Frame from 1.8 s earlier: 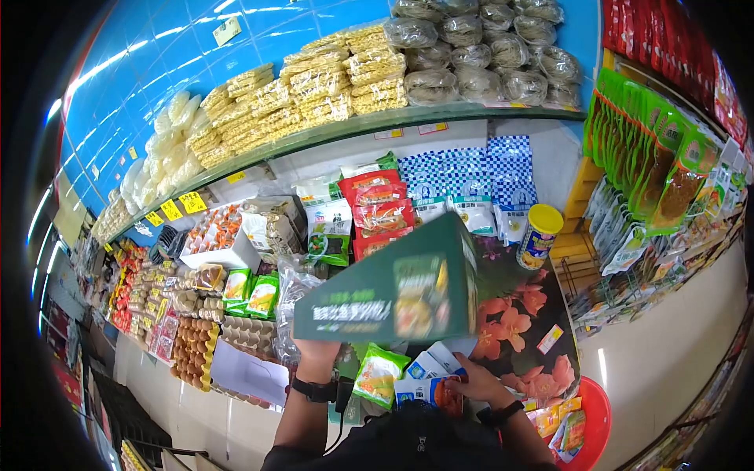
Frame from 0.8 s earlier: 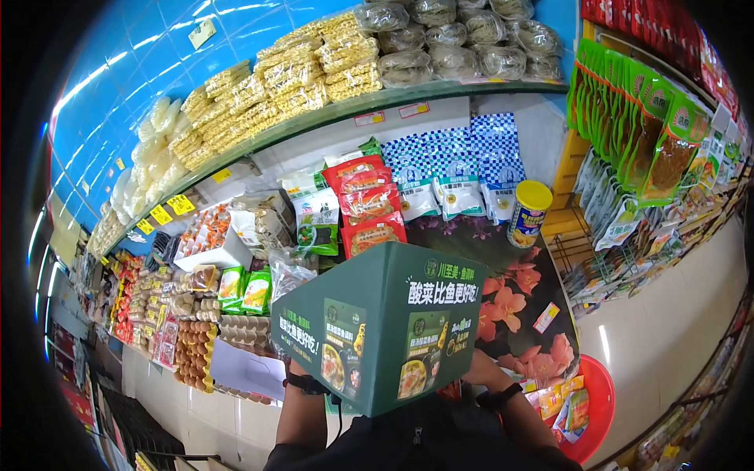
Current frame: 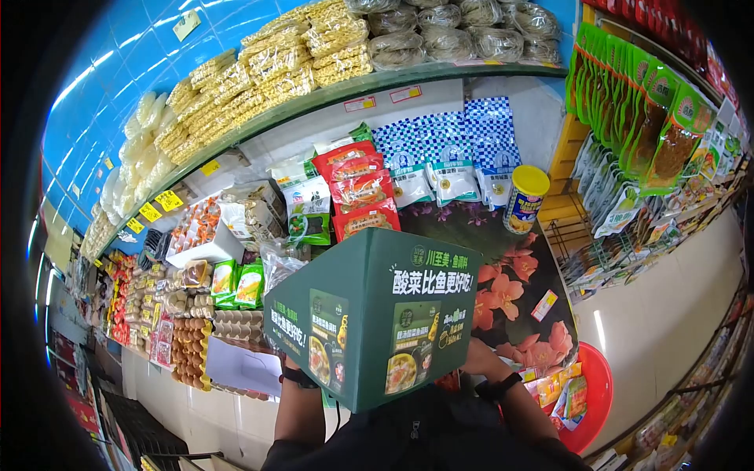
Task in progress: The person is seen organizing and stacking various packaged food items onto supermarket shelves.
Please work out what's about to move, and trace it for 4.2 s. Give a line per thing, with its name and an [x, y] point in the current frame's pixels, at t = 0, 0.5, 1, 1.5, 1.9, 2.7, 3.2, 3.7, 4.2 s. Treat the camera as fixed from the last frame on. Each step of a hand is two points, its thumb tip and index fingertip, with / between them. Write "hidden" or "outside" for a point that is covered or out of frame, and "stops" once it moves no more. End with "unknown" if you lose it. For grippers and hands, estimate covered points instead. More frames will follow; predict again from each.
dark green cardboard display box: [372, 318] [374, 320] [374, 329] [371, 325] [374, 326] [283, 269] [305, 287] [307, 294] [257, 290]
left hand: [282, 316]/[308, 315] [282, 317]/[308, 319] [284, 305]/[312, 312] [282, 315]/[306, 316] [284, 316]/[308, 314] [258, 308]/[263, 314] [321, 339]/[318, 340] [278, 327]/[277, 315] [271, 326]/[266, 324]

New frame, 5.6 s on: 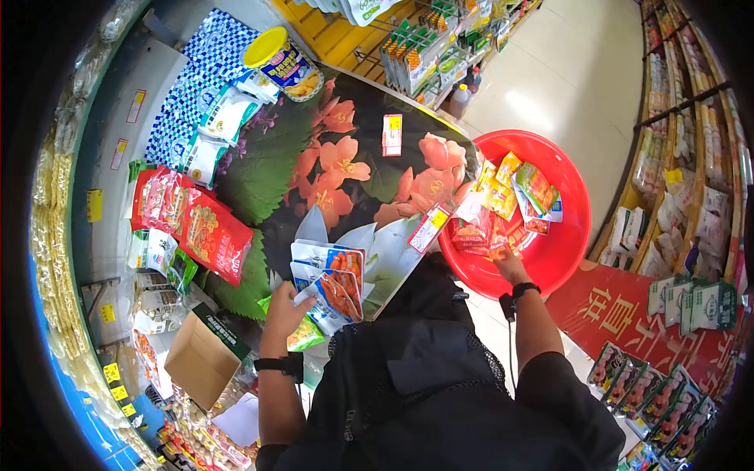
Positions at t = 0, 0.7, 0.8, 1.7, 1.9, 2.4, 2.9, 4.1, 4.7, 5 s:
left hand: [313, 303]/[293, 299] [312, 299]/[292, 299] [312, 299]/[292, 299] [313, 298]/[292, 297] [313, 298]/[292, 297] [312, 296]/[292, 295] [298, 316]/[283, 308] [303, 322]/[294, 313] [314, 342]/[300, 333] [318, 351]/[305, 341]
right hand: [494, 260]/[500, 252] [472, 263]/[476, 255] [471, 266]/[475, 259] [478, 292]/[484, 281] [495, 303]/[499, 292] [506, 349]/[510, 341] [527, 289]/[529, 278] [524, 273]/[523, 266] [536, 216]/[540, 196] [527, 206]/[546, 180]

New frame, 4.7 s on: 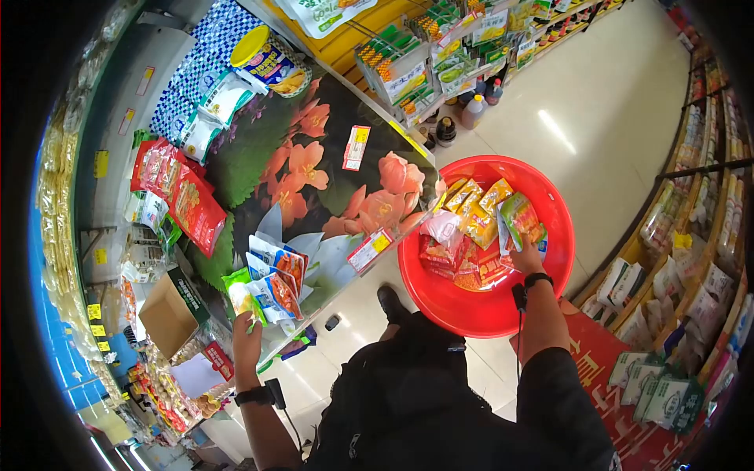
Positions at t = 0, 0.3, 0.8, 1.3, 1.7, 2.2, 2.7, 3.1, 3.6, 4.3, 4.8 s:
blue and white spicy radish packet: hidden hidden [508, 237] [527, 248] [527, 246] [520, 254] [479, 271] [474, 281] [482, 280] [504, 216] [180, 348]
green and orange snack packet: [521, 219] [517, 215] [508, 228] [511, 246] [514, 246] [529, 243] [524, 242] [524, 242] [524, 242] [524, 242] hidden
left hand: [257, 325]/[249, 314] [260, 333]/[251, 321] [265, 326]/[256, 312] [270, 320]/[263, 306] [267, 332]/[261, 318] [272, 322]/[266, 310] [266, 331]/[259, 318] [266, 339]/[257, 326] [265, 338]/[257, 325] [242, 341]/[238, 329] [226, 392]/[204, 362]
right hand: [513, 253]/[524, 233] [508, 239]/[536, 215] [512, 249]/[521, 239] [518, 263]/[535, 250] [503, 268]/[529, 250] [527, 267]/[528, 258] [497, 271]/[506, 241] [494, 278]/[493, 267] [491, 285]/[493, 278] [507, 253]/[515, 226] [200, 374]/[193, 353]

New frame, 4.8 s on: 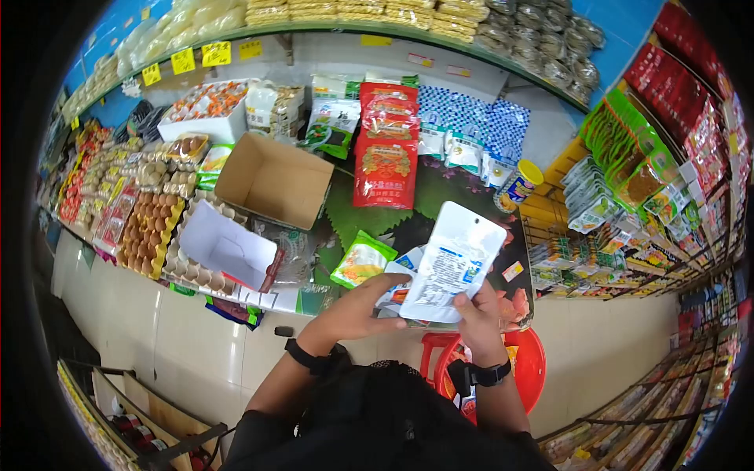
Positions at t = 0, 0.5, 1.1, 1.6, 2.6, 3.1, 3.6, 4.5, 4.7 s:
blue and white spicy radish packet: [455, 261] [415, 259] [384, 289] [380, 292] [457, 249] [479, 215] [460, 219] [390, 229] [393, 229]
blue and white spicy radish packet: [398, 288] [350, 275] [386, 251] [374, 254] hidden hidden hidden [358, 245] [355, 249]
left hand: [404, 321]/[405, 281] [345, 289]/[353, 279] [379, 303]/[387, 288] [371, 304]/[380, 288] [315, 283]/[319, 286] [303, 303]/[306, 303] [302, 305]/[305, 307] [374, 256]/[374, 247] [356, 256]/[361, 251]
right hand: [457, 293]/[455, 275] [421, 285]/[421, 270] [396, 314]/[399, 299] [383, 311]/[383, 294] [466, 252]/[463, 248] [480, 230]/[484, 218] [464, 235]/[466, 219] [411, 227]/[394, 228] [414, 221]/[398, 225]

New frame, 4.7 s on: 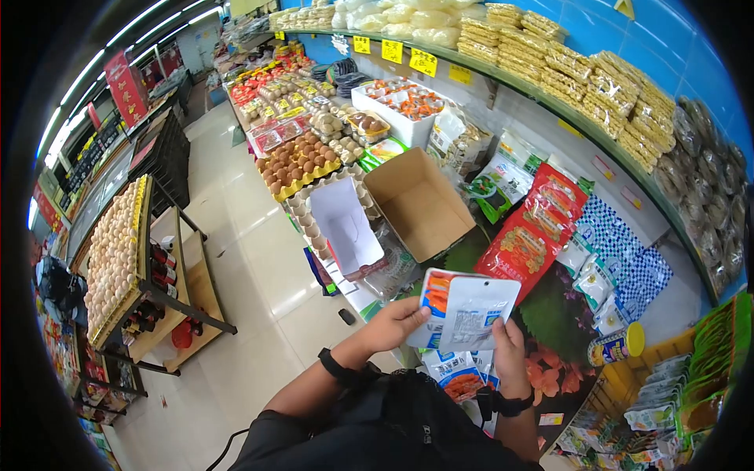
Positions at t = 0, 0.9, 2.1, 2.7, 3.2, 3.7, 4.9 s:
blue and white spicy radish packet: [477, 313] [489, 323] [498, 325] [532, 340] [498, 360] [466, 361] [521, 349]
blue and white spicy radish packet: [435, 306] [473, 289] [500, 321] [541, 331] [503, 338] [478, 338] [513, 327]
blue and white spicy radish packet: [455, 373] [455, 373] [455, 373] [455, 373] [446, 370] [443, 356] [484, 312]
left hand: [429, 312]/[438, 311] [453, 304]/[464, 289] [483, 335]/[490, 314] [423, 323]/[425, 320] [444, 345]/[452, 336] [451, 336]/[455, 330] [464, 310]/[470, 296]
right hand: [499, 319]/[486, 313] [508, 354]/[490, 348] [501, 336]/[505, 328] [531, 352]/[534, 348] [514, 364]/[510, 362] [483, 365]/[488, 351] [530, 355]/[529, 347]

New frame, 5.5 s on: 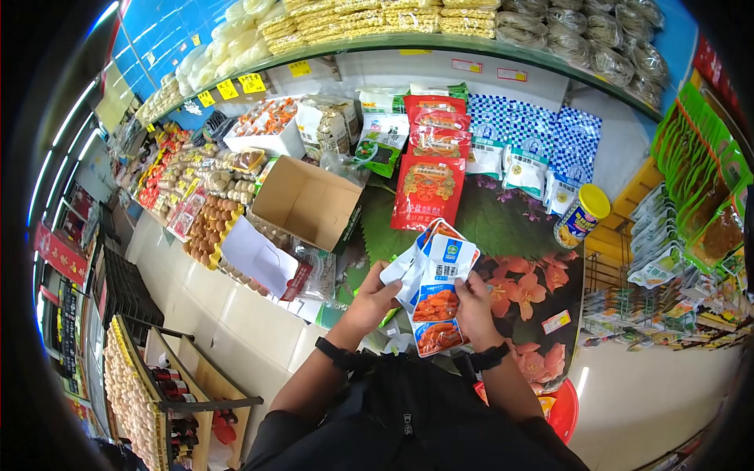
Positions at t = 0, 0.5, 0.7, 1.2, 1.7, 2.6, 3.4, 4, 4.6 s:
blue and white spicy radish packet: [443, 280] [455, 281] [484, 282] [416, 307] [416, 327] [400, 306] [410, 271] [417, 252] [440, 257]
blue and white spicy radish packet: [422, 259] [404, 264] [389, 277] [404, 291] [406, 312] [400, 302] [412, 265] [426, 234] [444, 249]
blue and white spicy radish packet: [401, 270] [377, 250] [385, 248] [401, 281] [405, 302] [391, 298] [403, 257] [423, 222] [440, 240]
left hand: [400, 283]/[399, 272] [378, 267]/[378, 252] [365, 265]/[365, 257] [393, 288]/[386, 287] [407, 305]/[403, 302] [388, 313]/[390, 306] [372, 270]/[378, 252] [401, 265]/[400, 241] [424, 264]/[422, 243]
right hand: [457, 280]/[452, 272] [472, 280]/[466, 278] [496, 274]/[490, 271] [443, 294]/[443, 289] [437, 312]/[437, 309] [414, 314]/[409, 298] [415, 286]/[425, 270] [413, 259]/[431, 243] [438, 266]/[448, 255]

